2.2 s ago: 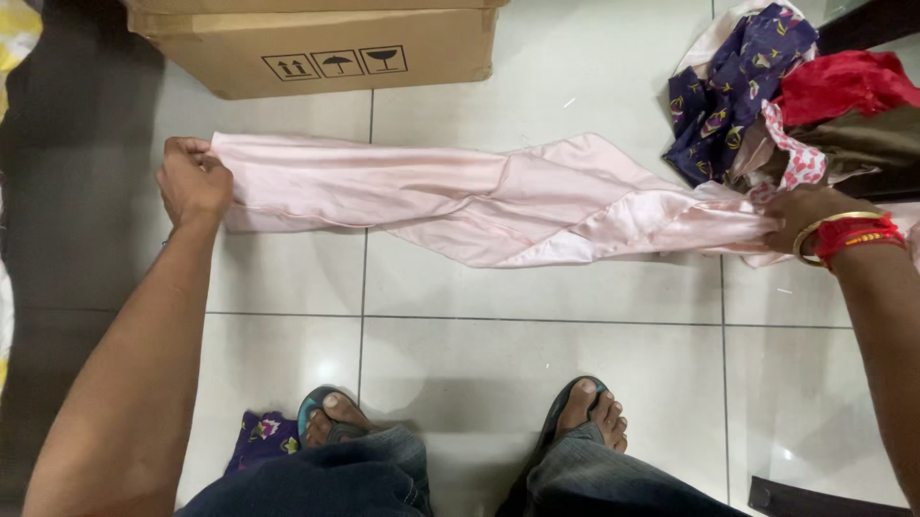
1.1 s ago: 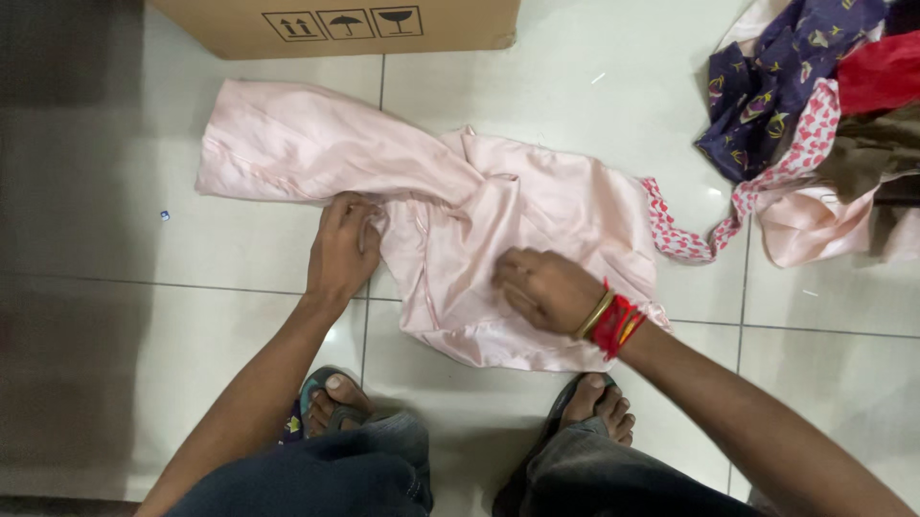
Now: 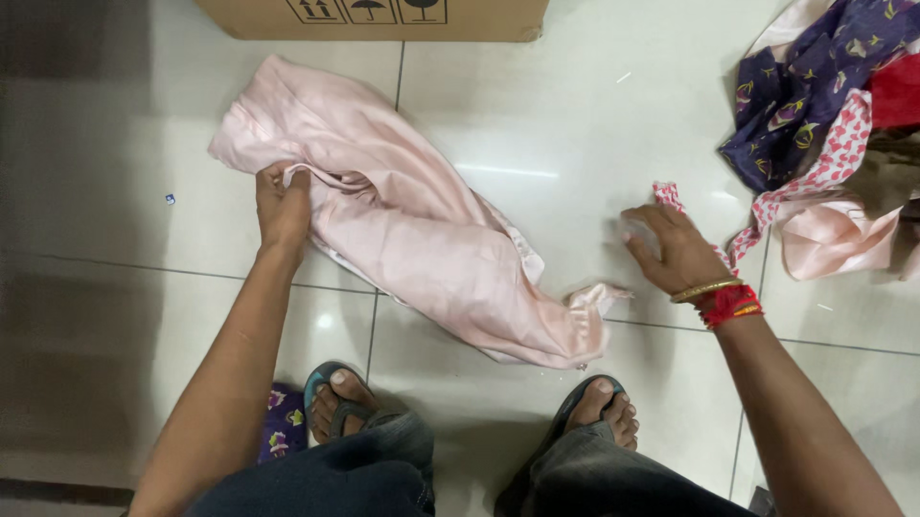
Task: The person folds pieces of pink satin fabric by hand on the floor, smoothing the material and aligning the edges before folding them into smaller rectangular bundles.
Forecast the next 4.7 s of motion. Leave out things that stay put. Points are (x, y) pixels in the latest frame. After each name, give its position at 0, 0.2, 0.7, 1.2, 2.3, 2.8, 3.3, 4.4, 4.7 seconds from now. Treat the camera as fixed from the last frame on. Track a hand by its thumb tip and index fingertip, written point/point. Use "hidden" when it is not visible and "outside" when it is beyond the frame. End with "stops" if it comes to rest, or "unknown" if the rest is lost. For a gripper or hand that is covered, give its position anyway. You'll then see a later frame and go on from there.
pale pink satin garment: (410, 230) (421, 223) (505, 288) (456, 264) (451, 308) (448, 297) (456, 304) (461, 300) (467, 343)
pink heart-print fabric strip: (798, 187) (821, 178) (785, 212) stops
left hand: (305, 172)/(292, 165) (368, 174)/(332, 143) (449, 238)/(457, 231) (361, 200)/(355, 169) (457, 224)/(468, 209) (452, 227)/(453, 205) (507, 272)/(508, 208) (410, 283)/(392, 293) (397, 356)/(389, 339)
right hand: (627, 246)/(625, 220) (681, 239)/(688, 205) (602, 225)/(598, 214) (536, 308)/(526, 292) (520, 303)/(490, 283) (501, 280)/(497, 251) (524, 260)/(524, 225) (563, 330)/(576, 308) (599, 409)/(587, 402)

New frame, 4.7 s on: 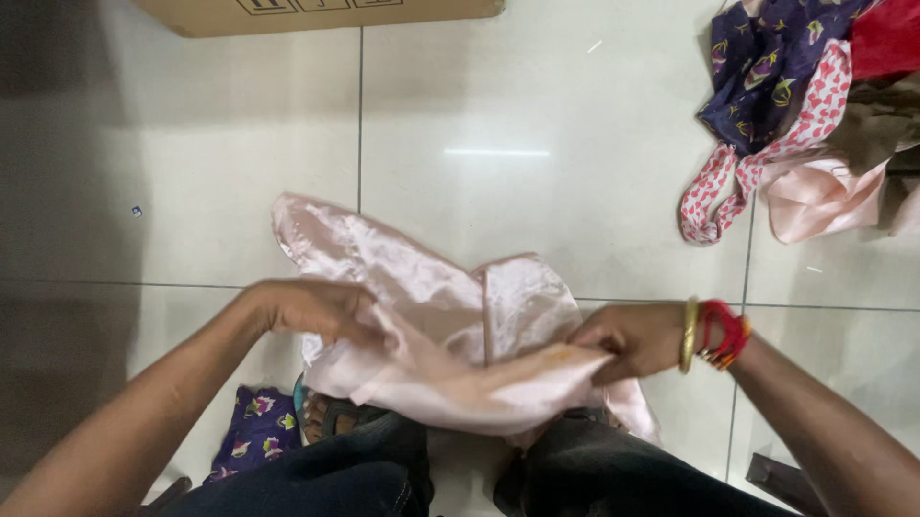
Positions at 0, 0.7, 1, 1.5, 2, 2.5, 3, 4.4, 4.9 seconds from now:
pale pink satin garment: (460, 330) (440, 218) (428, 216) (452, 220) (453, 235) (470, 242) (468, 249) (488, 274) (480, 277)
left hand: (388, 347)/(384, 330) (363, 75)/(357, 86) (318, 77)/(300, 61) (425, 171)/(400, 112) (426, 186)/(407, 134) (451, 247)/(442, 197) (389, 247)/(374, 208) (408, 418)/(404, 405) (418, 428)/(411, 411)
right hand: (595, 389)/(583, 383) (651, 69)/(673, 59) (668, 30)/(682, 19) (571, 161)/(598, 101) (592, 213)/(597, 188) (577, 276)/(573, 281) (631, 286)/(643, 268) (701, 299)/(709, 281) (697, 269)/(719, 245)

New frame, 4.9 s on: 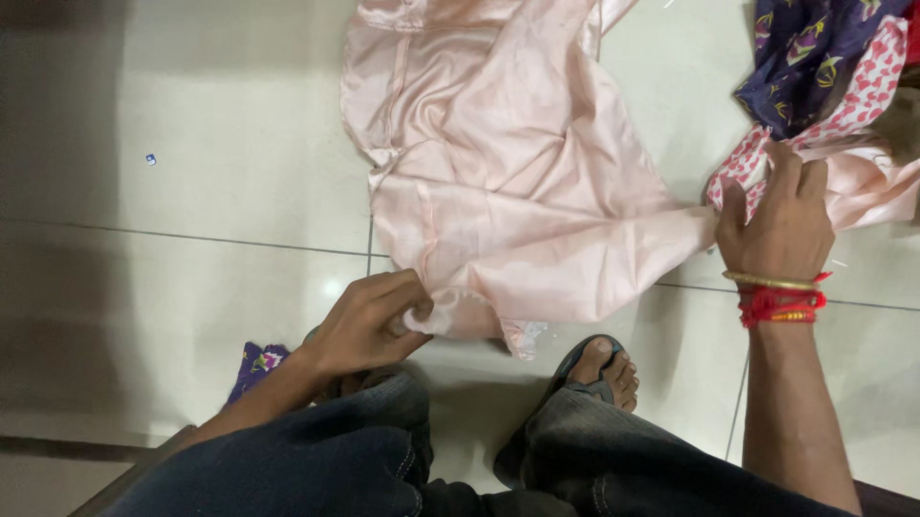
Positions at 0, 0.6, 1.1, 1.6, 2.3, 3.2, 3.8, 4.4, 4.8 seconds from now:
pale pink satin garment: (496, 180) (492, 175) (486, 168) (482, 155) (476, 176) (471, 124) (462, 130) (472, 140) (477, 140)
left hand: (423, 330)/(417, 311) (429, 347)/(453, 287) (530, 379)/(542, 285) (401, 231)/(406, 216) (396, 286)/(400, 267) outside (445, 150)/(439, 97) (436, 125)/(437, 74) (362, 196)/(346, 160)
right hand: (727, 183)/(756, 156) (593, 272)/(584, 267) (544, 260)/(539, 264) (601, 241)/(593, 193) (520, 327)/(535, 331) outside (580, 196)/(600, 182) (610, 253)/(603, 227) (598, 280)/(594, 240)

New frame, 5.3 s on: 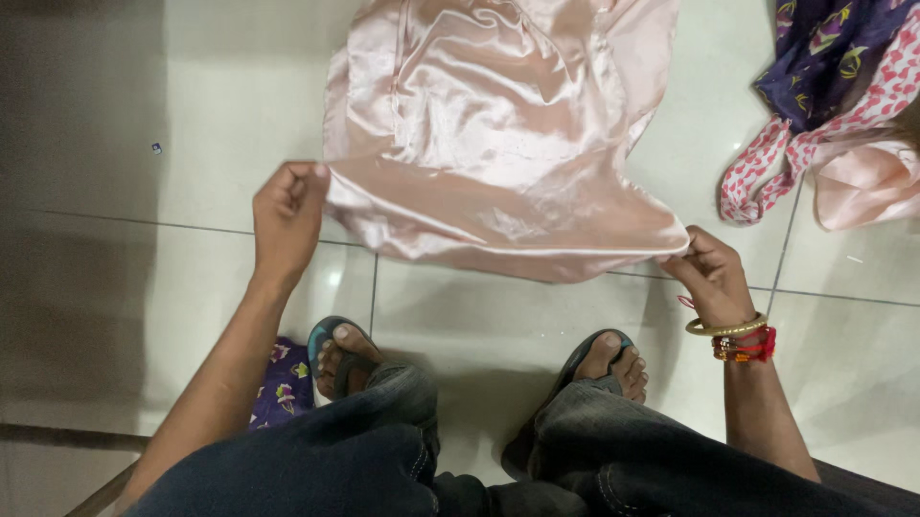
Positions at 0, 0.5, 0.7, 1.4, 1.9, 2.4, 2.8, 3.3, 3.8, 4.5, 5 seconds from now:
pale pink satin garment: (496, 144) (497, 136) (502, 135) (492, 121) (506, 155) (490, 145) (484, 208) (460, 136) (478, 78) (492, 111) (485, 111)
left hand: (324, 167)/(332, 172) (358, 199)/(344, 151) (369, 211)/(363, 202) (335, 198)/(337, 188) (314, 267)/(312, 249) (301, 301)/(318, 291) (315, 362)/(325, 336) (260, 156)/(262, 150) outside (440, 229)/(431, 140) (414, 192)/(423, 135)
right hand: (659, 258)/(652, 241) (615, 278)/(622, 264) (618, 265)/(618, 250) (666, 247)/(661, 240) (637, 262)/(659, 239) (653, 288)/(646, 281) (645, 392)/(630, 366) (730, 143)/(728, 141) outside (532, 241)/(542, 138) (575, 205)/(549, 144)

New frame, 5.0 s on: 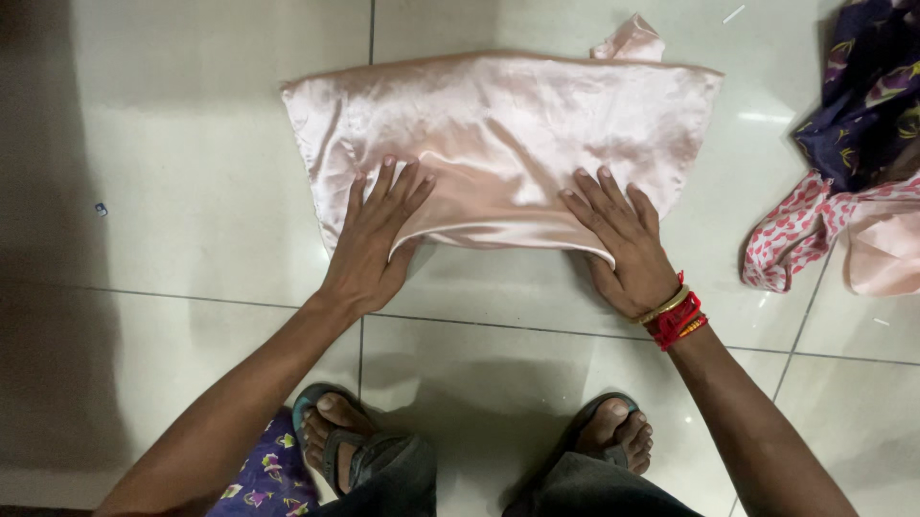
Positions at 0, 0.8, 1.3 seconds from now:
pale pink satin garment: (500, 151) (485, 212) (434, 195)
left hand: (421, 235)/(432, 174) (400, 242)/(452, 226) (370, 205)/(382, 181)
right hand: (594, 252)/(568, 188) (397, 380)/(451, 264) (503, 198)/(562, 148)

